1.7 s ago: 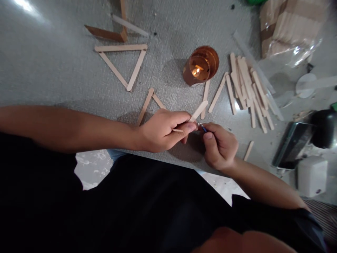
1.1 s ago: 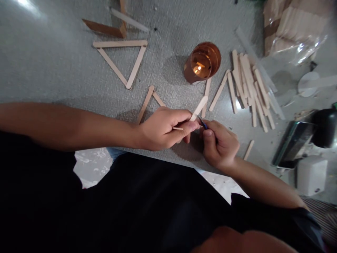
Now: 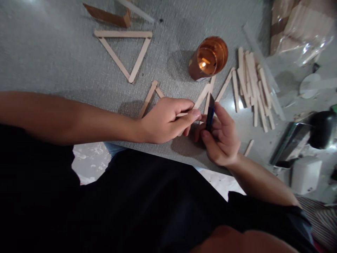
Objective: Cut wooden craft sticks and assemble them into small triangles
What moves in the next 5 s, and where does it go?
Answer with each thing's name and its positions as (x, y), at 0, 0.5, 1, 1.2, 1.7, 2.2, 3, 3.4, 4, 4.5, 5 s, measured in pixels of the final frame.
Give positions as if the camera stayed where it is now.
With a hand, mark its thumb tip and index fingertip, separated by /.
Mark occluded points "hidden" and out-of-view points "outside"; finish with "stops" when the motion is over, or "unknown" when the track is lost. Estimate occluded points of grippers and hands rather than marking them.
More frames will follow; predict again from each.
wooden craft stick: (198, 103) (202, 106) (204, 109) (204, 108) (203, 107) (201, 107) (202, 108) (202, 113) (202, 114) (204, 113) (201, 111)
blue utility knife: (210, 116) (206, 121) (208, 123) (208, 123) (208, 120) (208, 120) (207, 121) (204, 124) (204, 124) (206, 122) (203, 122)
left hand: (205, 112)/(187, 130) (204, 119)/(191, 131) (203, 123)/(193, 132) (204, 123)/(193, 133) (203, 122)/(192, 134) (202, 120)/(189, 134) (202, 121)/(191, 132) (199, 127)/(184, 135) (198, 126)/(180, 131) (197, 122)/(181, 129) (195, 124)/(186, 119)
right hand: (202, 135)/(217, 105) (204, 134)/(202, 116) (206, 133)/(209, 118) (207, 132)/(209, 117) (206, 131)/(210, 116) (206, 130)/(206, 114) (206, 131)/(207, 115) (205, 132)/(205, 118) (205, 133)/(206, 119) (208, 133)/(207, 117) (208, 133)/(207, 116)

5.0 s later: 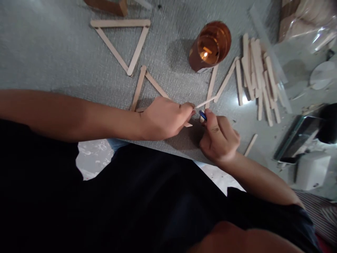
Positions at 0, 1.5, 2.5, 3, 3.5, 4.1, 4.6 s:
wooden craft stick: (202, 105) (195, 100) (199, 103) stops
blue utility knife: (203, 115) (209, 118) (206, 115) stops
left hand: (195, 117)/(186, 113) (204, 109)/(176, 121) (208, 116)/(199, 130) (201, 115)/(197, 129) (202, 115)/(194, 128) (204, 115)/(185, 127) (199, 115)/(191, 129)
right hand: (209, 127)/(208, 109) (206, 127)/(204, 112) (205, 125)/(202, 110) (205, 125)/(198, 112) stops

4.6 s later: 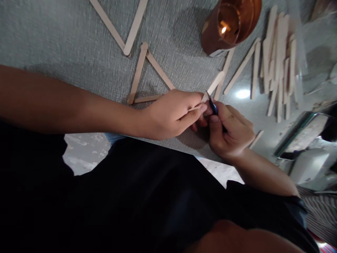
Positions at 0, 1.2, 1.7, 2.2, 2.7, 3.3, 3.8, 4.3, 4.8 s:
wooden craft stick: (208, 93) (211, 100) (207, 97) (208, 93) (206, 78) (207, 87) (207, 87) (207, 90) (206, 95)
blue utility knife: (214, 108) (217, 110) (215, 111) (217, 110) (223, 108) (215, 108) stops
left hand: (210, 108)/(198, 123) (208, 114)/(191, 121) (207, 104)/(195, 120) (207, 91)/(208, 110) (214, 93)/(192, 106) (221, 93)/(191, 108) (213, 91)/(193, 108) (208, 91)/(194, 110) (212, 94)/(202, 117)
right hand: (212, 119)/(206, 103) (214, 121)/(211, 106) (213, 122)/(211, 104) (214, 120)/(213, 103) (217, 120)/(214, 102) (213, 119)/(208, 103) (215, 117)/(206, 106) stops

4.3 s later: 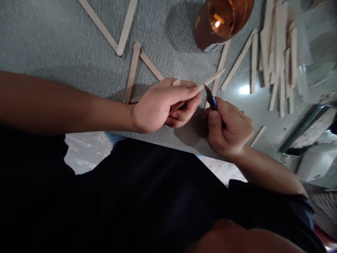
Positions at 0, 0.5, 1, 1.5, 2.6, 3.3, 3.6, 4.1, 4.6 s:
wooden craft stick: (201, 86) (200, 91) (204, 87) (205, 87) (206, 91) (204, 90) (202, 90) stops
left hand: (202, 88)/(189, 107) (206, 90)/(197, 114) (216, 93)/(197, 113) (216, 92)/(198, 115) (198, 101)/(188, 118) (200, 94)/(194, 114) (209, 93)/(192, 111) (208, 103)/(192, 115) (204, 101)/(192, 115)
right hand: (212, 114)/(204, 101) (213, 113)/(202, 101) (214, 115)/(208, 101) (213, 117)/(208, 102) (222, 111)/(222, 96) (223, 108)/(216, 95) (219, 112)/(214, 97) (213, 113)/(208, 100) (209, 113)/(207, 101)

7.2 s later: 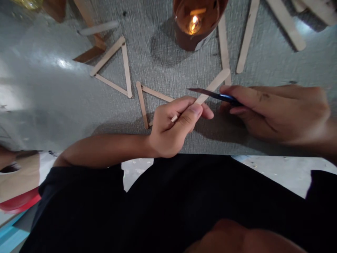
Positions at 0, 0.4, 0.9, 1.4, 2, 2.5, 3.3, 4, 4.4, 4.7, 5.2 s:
left hand: (202, 107)/(214, 119) (202, 104)/(214, 118) (205, 105)/(213, 116) (211, 106)/(212, 119) (210, 100)/(213, 116) (215, 104)/(212, 117) (214, 103)/(211, 118) (203, 104)/(207, 117) (199, 104)/(208, 114) (199, 103)/(209, 112) (205, 105)/(211, 114)
right hand: (230, 109)/(221, 91) (234, 105)/(223, 91) (239, 103)/(222, 91) (246, 102)/(221, 92) (248, 99)/(223, 89) (248, 102)/(222, 91) (254, 103)/(224, 88) (244, 102)/(228, 87) (244, 101)/(226, 88) (241, 102)/(227, 88) (245, 103)/(225, 94)

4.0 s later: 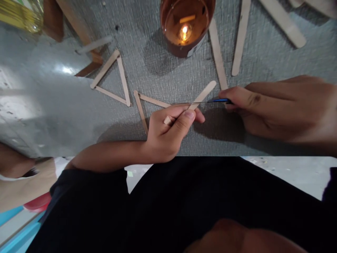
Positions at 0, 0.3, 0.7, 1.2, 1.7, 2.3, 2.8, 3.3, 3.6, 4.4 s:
wooden craft stick: (196, 102) (194, 101) (194, 100) (197, 102) (200, 104) (201, 102) (200, 102) (200, 102) (199, 101) (201, 110)
blue utility knife: (220, 100) (220, 99) (221, 98) (221, 101) (223, 103) (220, 100) (228, 99) (226, 103) (223, 101) (220, 109)
left hand: (197, 112)/(204, 122) (193, 112)/(204, 120) (194, 111)/(205, 118) (199, 113)/(207, 120) (204, 112)/(206, 129) (205, 113)/(208, 122) (197, 115)/(210, 123) (198, 116)/(208, 126) (200, 112)/(206, 124) (201, 117)/(204, 134)
right hand: (243, 103)/(223, 91) (242, 103)/(222, 92) (240, 103)/(222, 92) (244, 104)/(222, 97) (244, 101)/(225, 93) (236, 104)/(217, 97) (235, 107)/(223, 98) (238, 107)/(222, 96) (241, 107)/(223, 94) (242, 112)/(220, 105)

